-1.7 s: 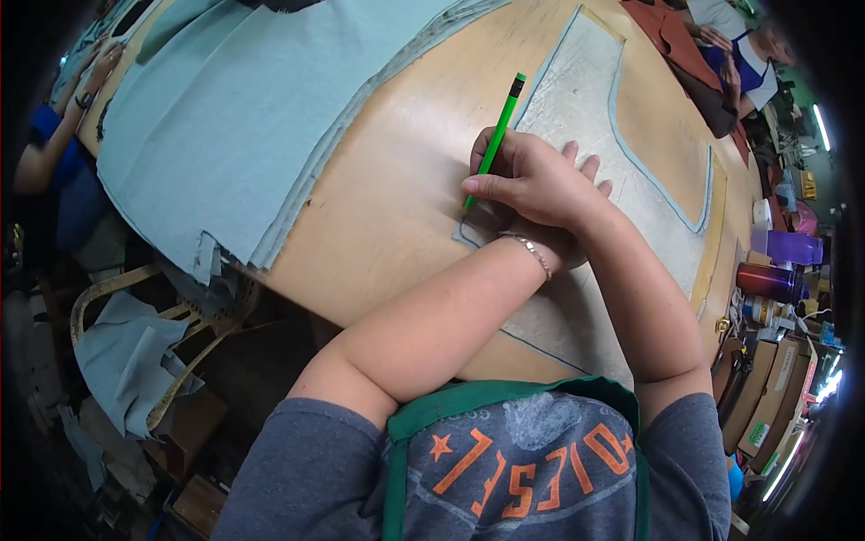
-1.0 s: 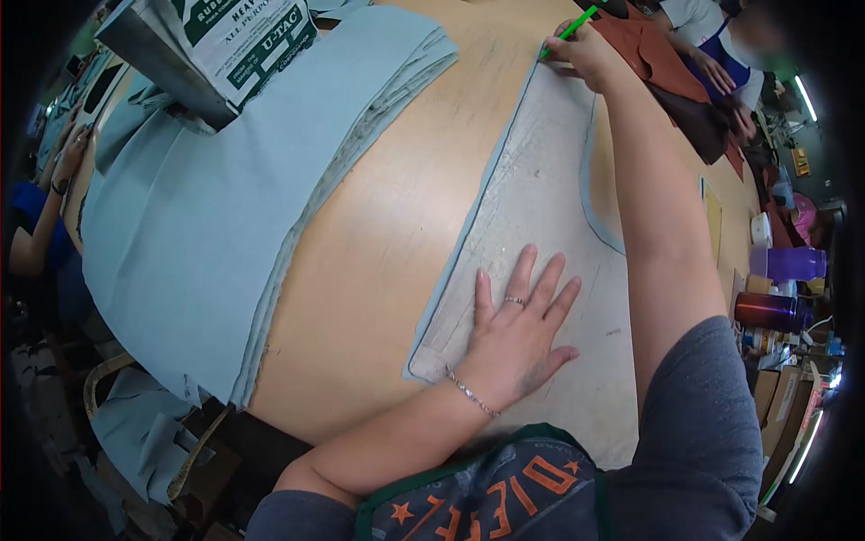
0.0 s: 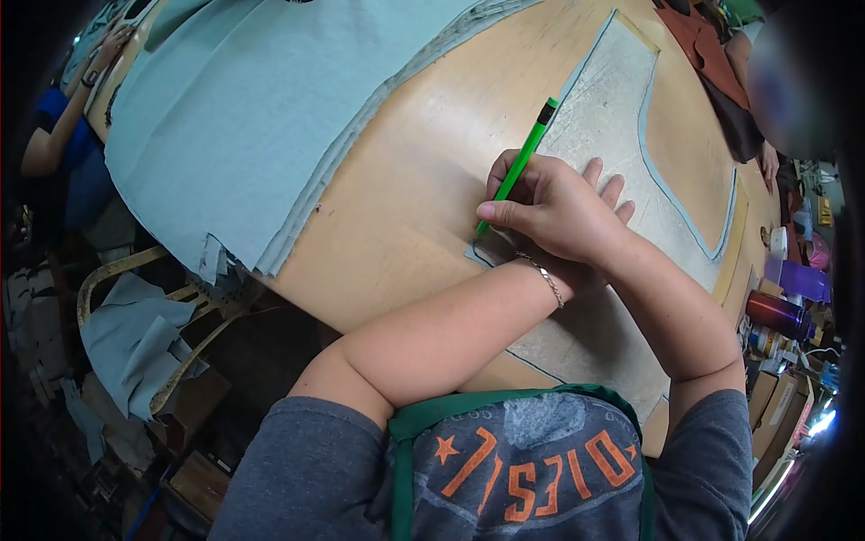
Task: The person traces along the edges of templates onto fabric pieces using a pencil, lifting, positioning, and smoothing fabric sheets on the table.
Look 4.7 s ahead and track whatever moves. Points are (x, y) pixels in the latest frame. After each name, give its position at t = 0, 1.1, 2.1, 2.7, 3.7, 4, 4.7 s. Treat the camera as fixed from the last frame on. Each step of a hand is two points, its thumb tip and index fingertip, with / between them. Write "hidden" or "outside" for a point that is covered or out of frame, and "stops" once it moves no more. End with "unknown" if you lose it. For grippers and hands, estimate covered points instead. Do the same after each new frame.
green pencil: (519, 162) (689, 58) (660, 16) (660, 12) (663, 20) (707, 73) (676, 105)
left hand: (625, 246)/(628, 196) (627, 271)/(631, 205) (646, 63)/(640, 42) (647, 64)/(642, 43) unknown
right hand: (486, 209)/(501, 202) (668, 38)/(666, 45) (637, 4)/(637, 10) (644, 4)/(646, 10) (647, 18)/(651, 22) (687, 54)/(686, 59) (659, 108)/(667, 107)

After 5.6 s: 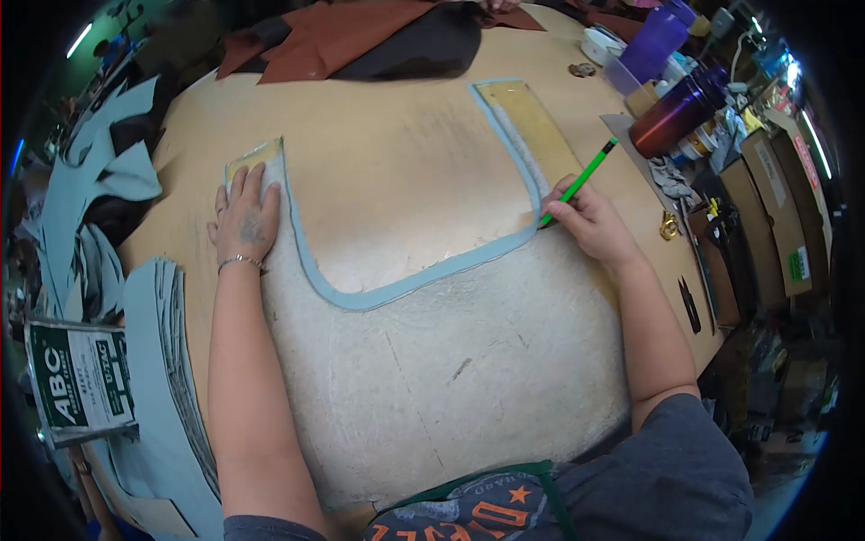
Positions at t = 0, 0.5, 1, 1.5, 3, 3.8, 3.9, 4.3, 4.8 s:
green pencil: (578, 183) (537, 176) (531, 167) (532, 162) (544, 166) (543, 116) (521, 88) (519, 48) (314, 103)
left hand: (274, 189)/(256, 168) (269, 188)/(251, 172) (481, 159)/(479, 126) unknown
right hand: (551, 206)/(552, 202) (545, 212)/(540, 204) (546, 212)/(536, 197) (546, 213)/(535, 202) (544, 205)/(544, 200) (525, 140)/(525, 142) (506, 111)/(508, 113) (496, 48)/(493, 54) (291, 125)/(298, 126)

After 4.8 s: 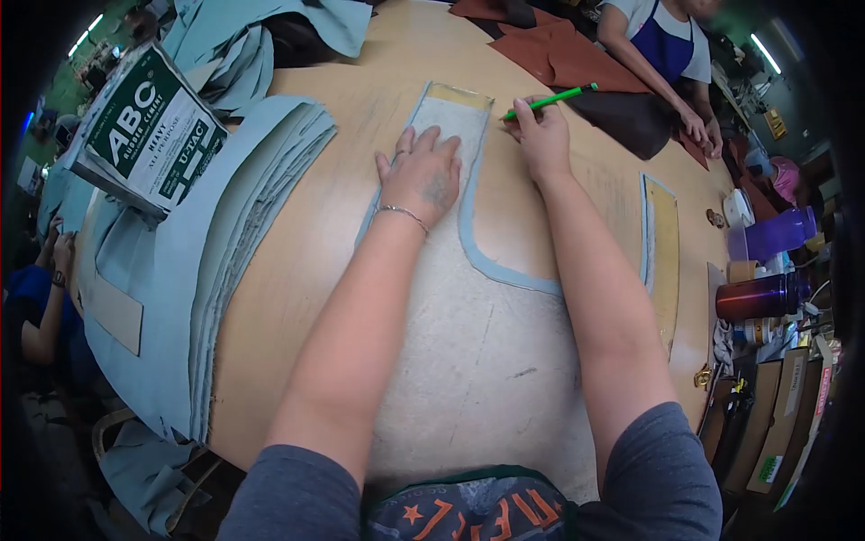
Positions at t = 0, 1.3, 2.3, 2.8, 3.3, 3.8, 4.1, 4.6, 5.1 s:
green pencil: (549, 101) (680, 278) (685, 173) (687, 181) (706, 206) (710, 251) (688, 418) (713, 356) (703, 209)
left hand: (456, 161)/(455, 137) (457, 167)/(453, 141) (645, 247)/(645, 229) (659, 238)/(657, 204) (661, 258)/(662, 208) (664, 280)/(669, 214) stops
right hand: (521, 102)/(522, 106) (657, 283)/(656, 283) (667, 164)/(666, 169) (677, 174)/(679, 178) (692, 196)/(688, 197) (696, 247)/(696, 249) (673, 397)/(677, 396) (701, 343)/(698, 340) (691, 203)/(688, 203)

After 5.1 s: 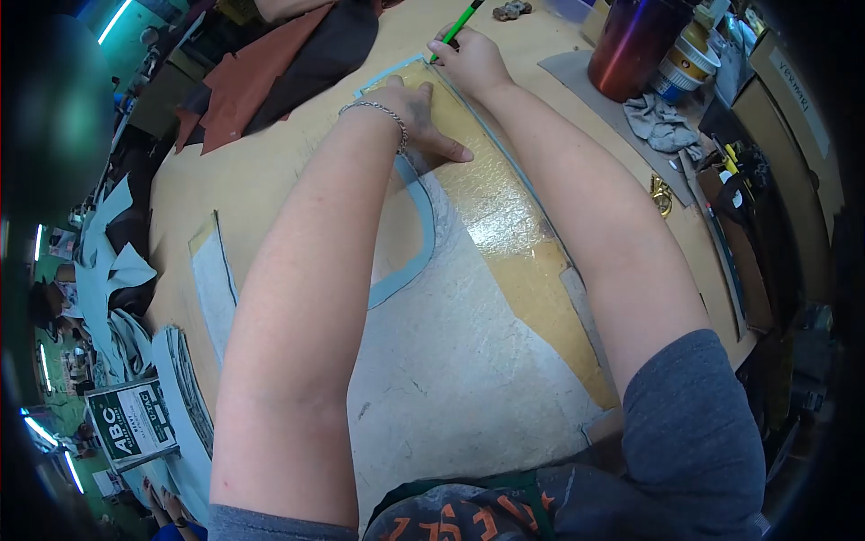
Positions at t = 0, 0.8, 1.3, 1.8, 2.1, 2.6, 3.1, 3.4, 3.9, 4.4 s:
green pencil: (456, 28) (550, 142) (680, 442) (638, 337) (610, 297) (639, 377) (625, 377) (653, 366) (668, 300) (655, 351)
U-shaped cardboard template: (412, 372) (412, 372) (412, 372) (412, 372) (408, 371) (423, 416) (432, 380) (446, 380) (473, 309) (461, 324)
light blue U-shaped fabric piece: (395, 284) (395, 284) (395, 284) (395, 284) (395, 284) (395, 284) (376, 286) (365, 306) (274, 459) outside
left hand: (466, 165)/(420, 92) (542, 283)/(520, 223) (562, 328)/(539, 242) (270, 459)/(260, 448) (270, 471)/(267, 460) (276, 497)/(275, 483) (280, 471)/(270, 469) (256, 471)/(256, 465) (213, 535)/(206, 512) outside
right hand: (430, 44)/(437, 44) (518, 154)/(523, 149) (651, 438)/(656, 434) (634, 371)/(634, 356) (592, 333)/(609, 316) (619, 405)/(640, 386) (613, 400)/(641, 379) (633, 390)/(658, 369) (652, 328)/(672, 291) (608, 362)/(637, 317)

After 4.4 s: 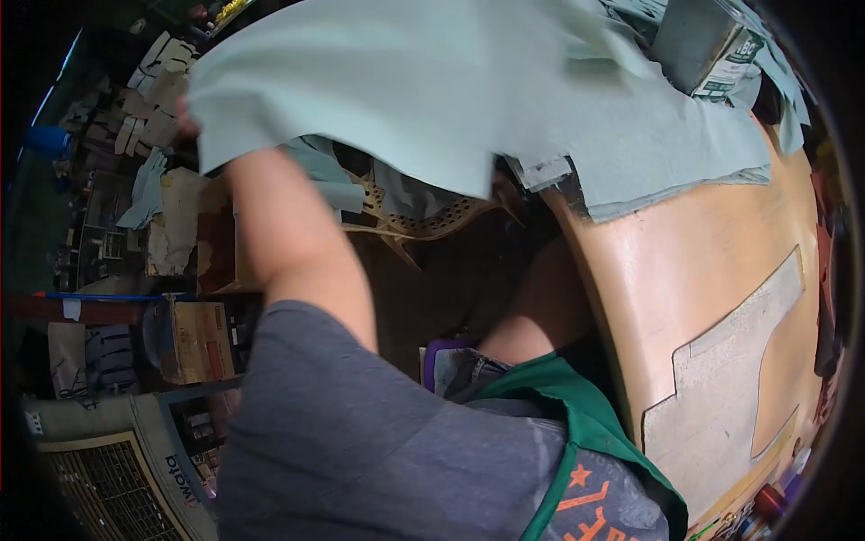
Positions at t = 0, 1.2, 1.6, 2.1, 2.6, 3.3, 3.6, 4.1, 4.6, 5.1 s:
green pencil: (704, 530) (700, 531) (699, 529) (698, 530) (709, 496) (736, 453) (723, 499) (797, 421) (789, 412) (777, 458)
U-shaped cardboard template: (716, 419) (699, 416) (702, 415) (697, 458) (783, 311) stops
light blue U-shaped fabric piece: (392, 88) (334, 193) stops
light blue U-shaped fabric piece: (635, 135) (627, 101) (657, 103) (741, 317) (666, 369) (687, 402) (707, 414) (695, 409) (698, 389) (695, 405)
left hand: (200, 91)/(216, 81) (681, 196)/(669, 167) (682, 127)/(665, 122) (769, 455)/(768, 445) (699, 254)/(701, 215) (716, 363)/(742, 349) (793, 265)/(797, 252) (770, 302)/(772, 268) (798, 237)/(795, 207) (729, 332)/(740, 298)
right hand: (709, 511)/(713, 517) (692, 527)/(689, 535) (692, 527)/(689, 535) (692, 527)/(689, 536) (700, 497)/(704, 503) (721, 467)/(729, 466) (719, 495)/(725, 498) (789, 419)/(787, 432) (781, 415)/(783, 424) (769, 456)/(768, 462)

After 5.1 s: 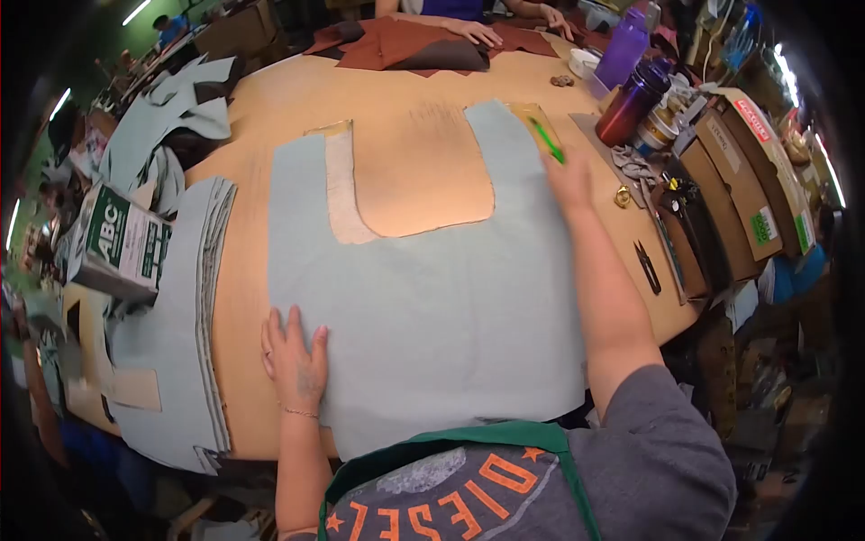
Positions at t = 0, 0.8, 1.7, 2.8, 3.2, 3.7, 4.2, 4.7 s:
green pencil: (547, 142) (651, 206) (775, 288) (803, 357) (810, 360) (818, 383) (823, 349) hidden
U-shaped cardboard template: (345, 189) (616, 224) (736, 247) (745, 280) (722, 277) (707, 295) (665, 280) (713, 270)
light blue U-shaped fabric piece: (432, 318) (439, 320) (458, 332) (439, 304) (428, 309) (416, 290) (394, 330) (416, 327)
left hand: (317, 323)/(288, 303) (325, 331)/(288, 309) (511, 392)/(495, 333) (296, 217)/(280, 203) (340, 214)/(324, 195) (462, 203)/(450, 195) (452, 335)/(423, 281) (492, 360)/(468, 302)
right hand: (540, 160)/(551, 157) (626, 226)/(627, 200) (750, 254)/(758, 253) (781, 329)/(790, 322) (791, 331)/(797, 322) (801, 358)/(808, 349) (807, 335)/(805, 322) (813, 378)/(812, 366)

